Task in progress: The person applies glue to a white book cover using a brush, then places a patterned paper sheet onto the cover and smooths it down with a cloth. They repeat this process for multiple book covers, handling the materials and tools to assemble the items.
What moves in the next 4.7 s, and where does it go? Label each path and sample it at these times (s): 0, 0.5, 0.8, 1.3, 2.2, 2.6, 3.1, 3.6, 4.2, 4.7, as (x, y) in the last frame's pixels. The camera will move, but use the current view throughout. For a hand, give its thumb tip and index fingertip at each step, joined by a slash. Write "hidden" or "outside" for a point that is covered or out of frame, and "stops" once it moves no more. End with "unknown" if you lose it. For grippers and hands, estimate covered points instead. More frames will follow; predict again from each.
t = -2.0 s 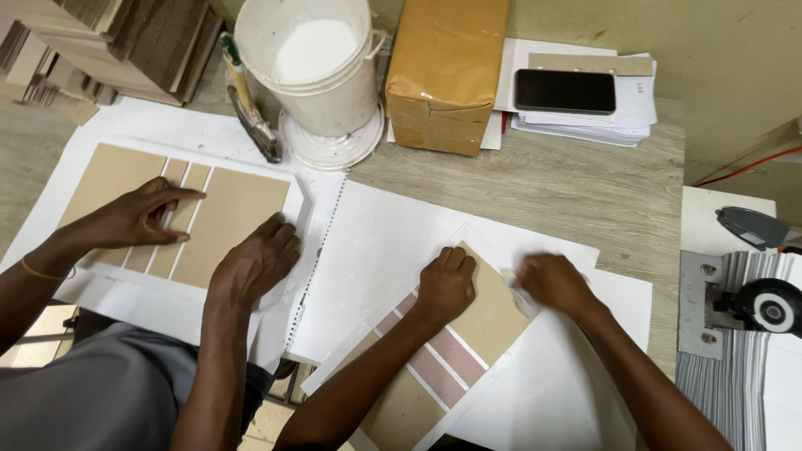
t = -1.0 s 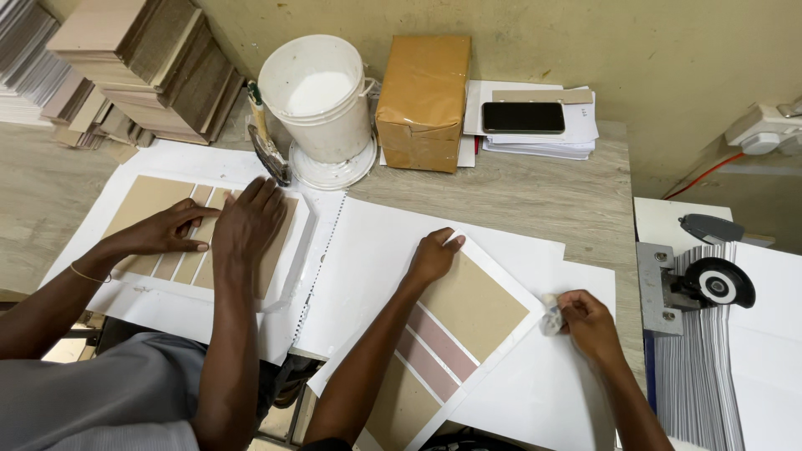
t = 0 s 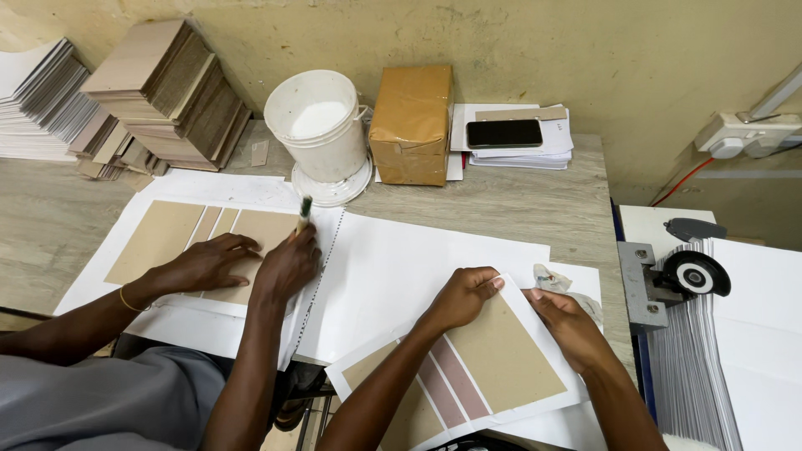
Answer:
book cover with pink spine strips: (451, 378) (466, 376) (507, 372) (471, 332) hidden hidden hidden hidden hidden hidden
crumpled grey-white cloth: (564, 289) (564, 289) (564, 289) (564, 289) (418, 330) (460, 261) (423, 326) (484, 272) (488, 267) (445, 376)
left hand: (494, 281)/(501, 292) (463, 282)/(464, 286) (394, 331)/(387, 345) (332, 278)/(344, 282) (395, 296)/(377, 285) stops
right hand: (530, 291)/(506, 292) (559, 297)/(542, 306) (609, 302)/(596, 308) (658, 394)/(622, 387) (426, 358)/(416, 351) (463, 286)/(455, 282) (431, 354)/(419, 350) (486, 298)/(472, 285) (493, 285)/(482, 279) (450, 396)/(433, 384)

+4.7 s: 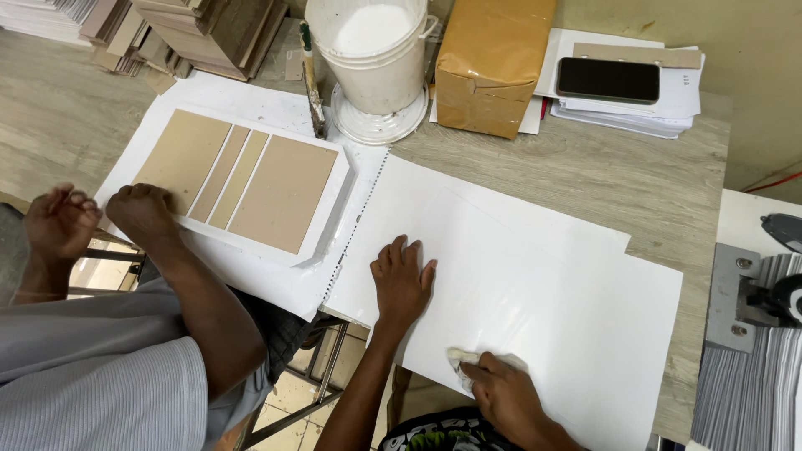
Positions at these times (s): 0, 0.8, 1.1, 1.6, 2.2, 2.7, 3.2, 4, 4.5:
book cover with pink spine strips: hidden hidden hidden hidden hidden (627, 384) outside outside outside
crumpled grey-white cloth: (482, 365) (558, 270) (555, 282) (528, 312) (674, 268) (695, 274) stops
book cover with tan spine strips: (229, 177) (229, 177) (229, 177) (229, 177) (229, 177) (229, 177) (229, 177) (476, 266) (509, 266)
left hand: (431, 262)/(416, 246) (433, 262)/(417, 246) (435, 261)/(417, 247) (437, 261)/(419, 247) (429, 254)/(411, 237) (432, 269)/(414, 285) (584, 329)/(588, 271) (321, 178)/(332, 166) (506, 297)/(509, 276)
right hand: (479, 376)/(463, 360) (576, 294)/(559, 273) (564, 312)/(547, 290) (547, 327)/(527, 317) (644, 299)/(686, 270) (663, 357)/(693, 349) outside outside (758, 412)/(751, 386)

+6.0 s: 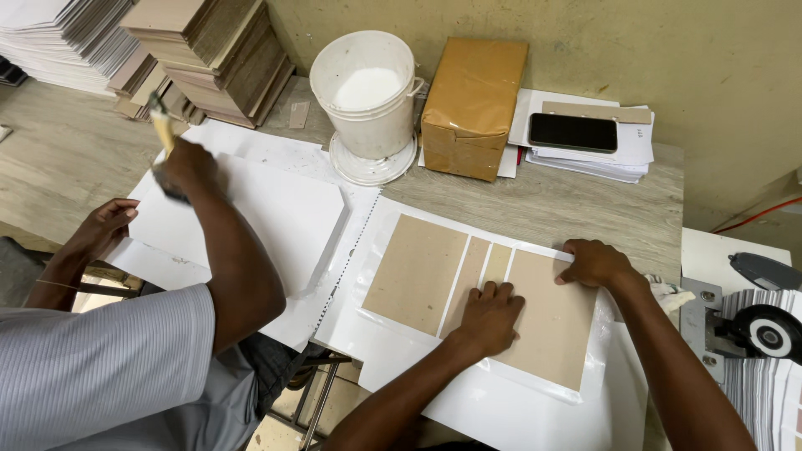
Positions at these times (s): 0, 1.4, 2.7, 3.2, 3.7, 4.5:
crumpled grey-white cloth: (668, 294) (668, 294) (558, 243) (472, 226) (520, 239) (515, 233)
book cover with tan spine strips: (477, 296) (447, 290) (435, 313) (425, 296) (429, 284) (440, 287)
left hand: (515, 333)/(519, 300) (504, 282)/(516, 270) (458, 268)/(466, 262) (457, 282)/(454, 268) (448, 272)/(433, 247) (447, 264)/(452, 268)
right hand: (557, 277)/(561, 260) (575, 269)/(569, 265) (559, 276)/(555, 287) (465, 258)/(465, 260) (507, 268)/(507, 273) (502, 277)/(500, 271)

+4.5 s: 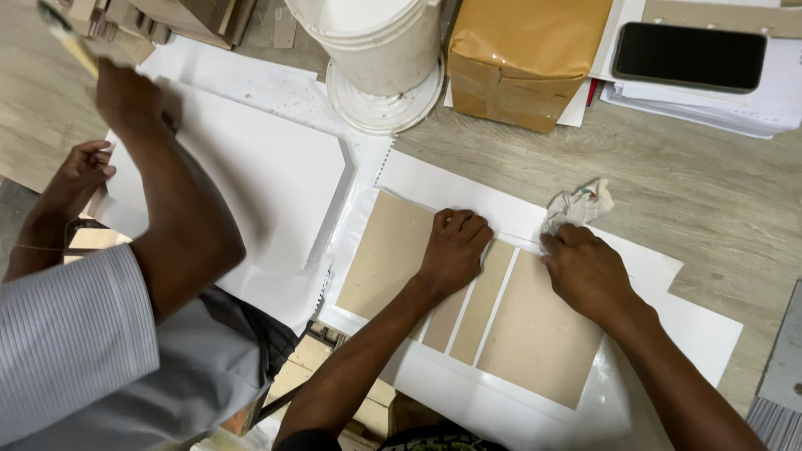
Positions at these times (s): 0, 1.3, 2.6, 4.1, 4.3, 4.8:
crumpled grey-white cloth: (578, 208) (628, 236) (523, 237) (465, 204) (433, 188) (418, 184)
book cover with tan spine strips: (467, 298) (465, 303) (458, 309) (448, 305) stops
left hand: (479, 236)/(486, 240) (500, 254)/(508, 236) (504, 278)/(505, 268) (446, 257)/(422, 220) (441, 254)/(412, 212) (400, 244)/(396, 225)
right hand: (550, 260)/(548, 249) (537, 282)/(539, 251) (543, 270)/(540, 269) (472, 235)/(468, 234) (444, 224)/(444, 218) (421, 215)/(420, 216)

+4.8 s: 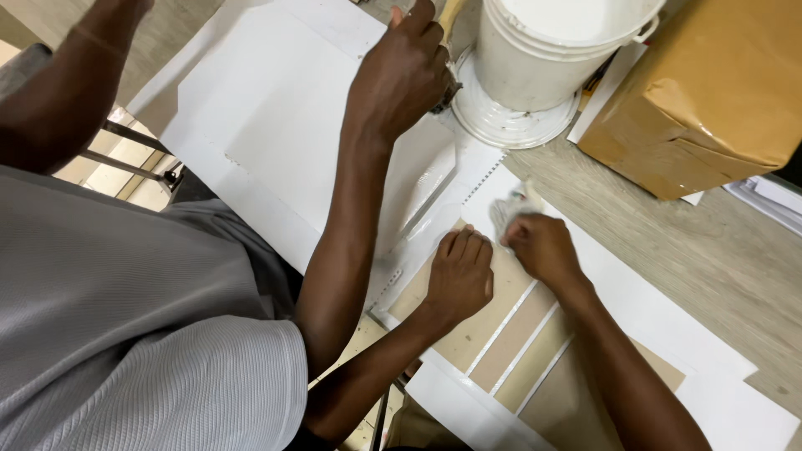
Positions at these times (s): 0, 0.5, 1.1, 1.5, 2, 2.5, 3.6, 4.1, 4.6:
crumpled grey-white cloth: (515, 210) (588, 257) (703, 318) (703, 318) (703, 318) (703, 318) (703, 318) (664, 350) (691, 339)
book cover with tan spine strips: (520, 341) (527, 346) (532, 353) (539, 367) (648, 425) (541, 408) (534, 361) (529, 360) (543, 378)
left hand: (488, 265)/(488, 245) (482, 261)/(486, 252) (539, 379)/(510, 312) (533, 387)/(509, 331) (513, 404)/(482, 307) (594, 362)/(609, 359) (638, 385)/(661, 363) (620, 375)/(627, 367) (607, 380)/(604, 332)
right hand: (511, 242)/(509, 243) (580, 294)/(586, 297) (618, 304)/(619, 305) (574, 302)/(590, 319) outside unknown

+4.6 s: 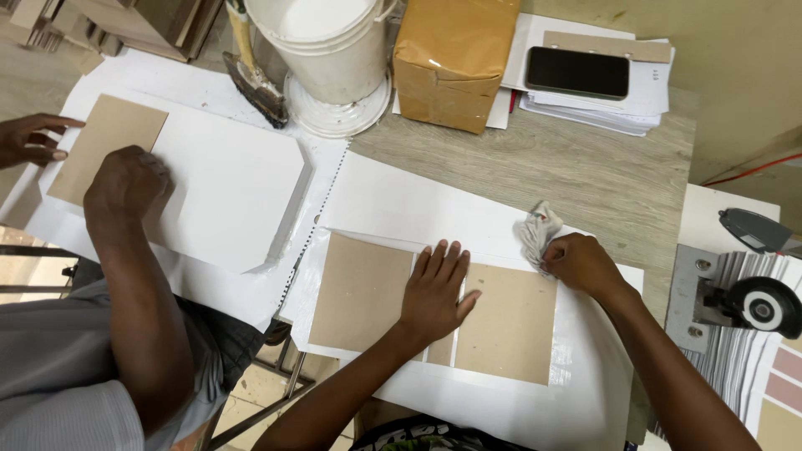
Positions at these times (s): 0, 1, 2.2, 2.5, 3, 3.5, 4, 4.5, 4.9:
crumpled grey-white cloth: (539, 234) (400, 213) (543, 246) (573, 215) (574, 231) stops
book cover with tan spine strips: (432, 312) (432, 310) (435, 317) (435, 318) (436, 327) (491, 348) stops
left hand: (480, 292)/(467, 254) (420, 278)/(408, 257) (343, 277)/(353, 268) (345, 277)/(353, 271) (354, 259)/(339, 231) (381, 255)/(384, 255) (389, 247)/(387, 262) (385, 251)/(380, 268) (353, 274)/(359, 301)
right hand: (547, 265)/(542, 265) (422, 244)/(420, 248) (562, 269)/(551, 275) (534, 246)/(525, 223) (394, 239)/(412, 253) (452, 261)/(465, 273) (451, 264)/(465, 276) (451, 263)/(465, 275) (456, 257)/(470, 272)

